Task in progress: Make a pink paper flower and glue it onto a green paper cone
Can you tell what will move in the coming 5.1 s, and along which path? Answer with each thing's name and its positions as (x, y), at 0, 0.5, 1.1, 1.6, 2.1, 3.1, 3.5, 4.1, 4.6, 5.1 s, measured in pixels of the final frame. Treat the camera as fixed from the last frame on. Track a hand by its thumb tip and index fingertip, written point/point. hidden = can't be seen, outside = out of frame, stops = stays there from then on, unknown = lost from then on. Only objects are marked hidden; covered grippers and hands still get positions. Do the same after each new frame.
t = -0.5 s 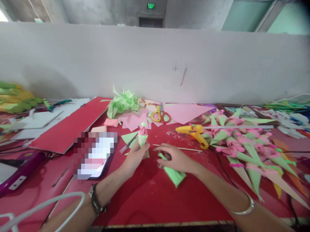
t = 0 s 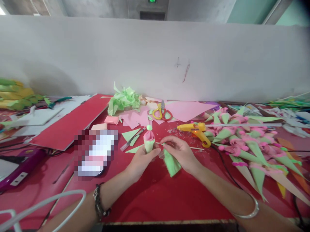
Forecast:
green paper cone with pink flower: (149, 142) (150, 144) (151, 146) (151, 143) (153, 142) (156, 144) (155, 146) (158, 151) stops
plastic bag of green clay: (171, 162) (167, 168) (167, 170) stops
left hand: (160, 149)/(159, 150) (163, 150)/(160, 154) (163, 150)/(159, 157) (161, 148)/(159, 151) (153, 145)/(158, 153) (162, 153)/(160, 153) (164, 157)/(160, 149) (164, 154)/(163, 148) (165, 155)/(163, 148) (165, 157)/(163, 149)
right hand: (164, 146)/(162, 143) (162, 147)/(158, 146) (163, 150)/(161, 150) (169, 140)/(167, 140) (167, 141)/(167, 142) (169, 143)/(168, 144) (164, 153)/(164, 154) (164, 152)/(164, 152) (165, 148)/(163, 145) (164, 151)/(164, 151)

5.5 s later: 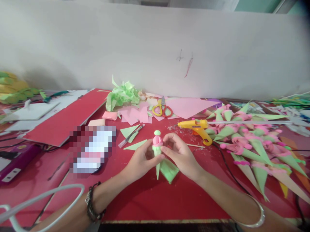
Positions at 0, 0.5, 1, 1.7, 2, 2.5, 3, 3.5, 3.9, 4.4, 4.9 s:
green paper cone with pink flower: (157, 149) (141, 138) (144, 141) (148, 143) (148, 142) (144, 142) (146, 139) (130, 128) (148, 144) (155, 148) (156, 149)
left hand: (165, 156)/(163, 145) (148, 141)/(149, 131) (153, 144)/(151, 141) (160, 146)/(156, 144) (159, 145)/(155, 142) (151, 139)/(152, 141) (150, 141)/(148, 135) (133, 129)/(129, 125) (148, 137)/(151, 142) (164, 155)/(163, 146) (166, 157)/(164, 148)
right hand: (161, 147)/(165, 144) (158, 154)/(150, 149) (159, 153)/(153, 152) (160, 149)/(157, 150) (168, 136)/(166, 136) (165, 140)/(166, 140) (164, 141)/(162, 144) (163, 143)/(161, 142) (163, 143)/(164, 145) (164, 145)/(163, 143) (161, 149)/(159, 149)

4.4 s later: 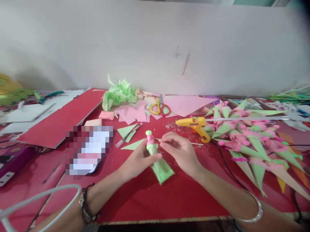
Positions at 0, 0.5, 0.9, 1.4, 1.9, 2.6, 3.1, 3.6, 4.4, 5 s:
green paper cone with pink flower: (152, 147) (153, 148) (153, 150) (154, 152) (141, 140) (144, 141) (146, 142) (145, 146) (140, 148) (137, 150)
left hand: (161, 155)/(160, 145) (164, 156)/(162, 147) (165, 158)/(162, 148) (164, 158)/(161, 145) (149, 140)/(147, 138) (156, 144)/(151, 146) (151, 146)/(150, 135) (148, 138)/(150, 133) (141, 138)/(150, 143) (140, 133)/(144, 152)
right hand: (161, 144)/(160, 142) (158, 149)/(156, 148) (157, 149)/(154, 149) (162, 143)/(159, 144) (158, 150)/(152, 148) (159, 142)/(157, 145) (162, 135)/(163, 135) (164, 136)/(163, 138) (162, 139)/(162, 138) (162, 140)/(160, 137)

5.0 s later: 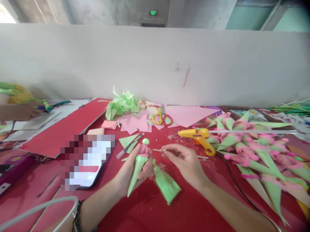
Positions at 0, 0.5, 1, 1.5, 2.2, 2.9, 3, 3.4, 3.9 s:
green paper cone with pink flower: (139, 162) (151, 168) (156, 169) (155, 172) (157, 178) (153, 174) (151, 173) (150, 181) (149, 176)
left hand: (142, 144)/(147, 165) (149, 149)/(155, 155) (152, 153)/(160, 154) (153, 158)/(158, 157) (153, 158)/(161, 160) (167, 183)/(161, 172) (166, 181)/(162, 169) (165, 188)/(164, 161) (159, 181)/(162, 169)
right hand: (165, 152)/(163, 149) (164, 157)/(160, 154) (162, 161)/(158, 162) (158, 167)/(159, 159) (164, 169)/(158, 157) (153, 182)/(152, 176) (154, 181)/(153, 176) (152, 178)/(151, 181) (155, 168)/(155, 170)

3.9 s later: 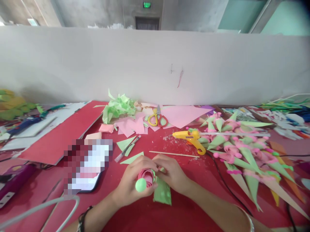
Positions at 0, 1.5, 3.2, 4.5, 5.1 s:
green paper cone with pink flower: (146, 179) (146, 166) (276, 116) (253, 124) (253, 124)
green paper triangle: (132, 159) (132, 159) (132, 159) (140, 156) (154, 174)
left hand: (154, 183)/(157, 173) (165, 171)/(159, 158) (147, 188)/(146, 169) (139, 161)/(140, 157) (162, 181)/(162, 161)
right hand: (151, 171)/(151, 173) (157, 170)/(151, 168) (264, 128)/(259, 133) unknown

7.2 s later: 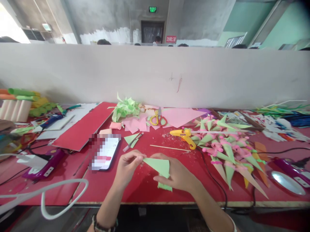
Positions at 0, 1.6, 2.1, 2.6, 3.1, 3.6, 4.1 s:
plastic bag of green clay: (165, 186) (163, 178) (155, 173) (146, 151) (152, 155) stops
green paper triangle: (160, 166) (138, 155) (137, 154) (137, 154) (137, 154) hidden hidden
large pink paper sheet: (180, 117) (180, 117) (180, 117) (180, 117) (180, 117) (183, 115) (185, 94)
left hand: (142, 156)/(144, 161) (137, 160)/(133, 150) (151, 159)/(150, 154) (166, 164)/(169, 163) (167, 122)/(170, 122) (174, 123)/(174, 120) (172, 96)/(171, 98)
right hand: (155, 178)/(150, 163) (162, 172)/(159, 159) (157, 187)/(152, 164) (152, 170)/(146, 157) (157, 174)/(154, 157) stops

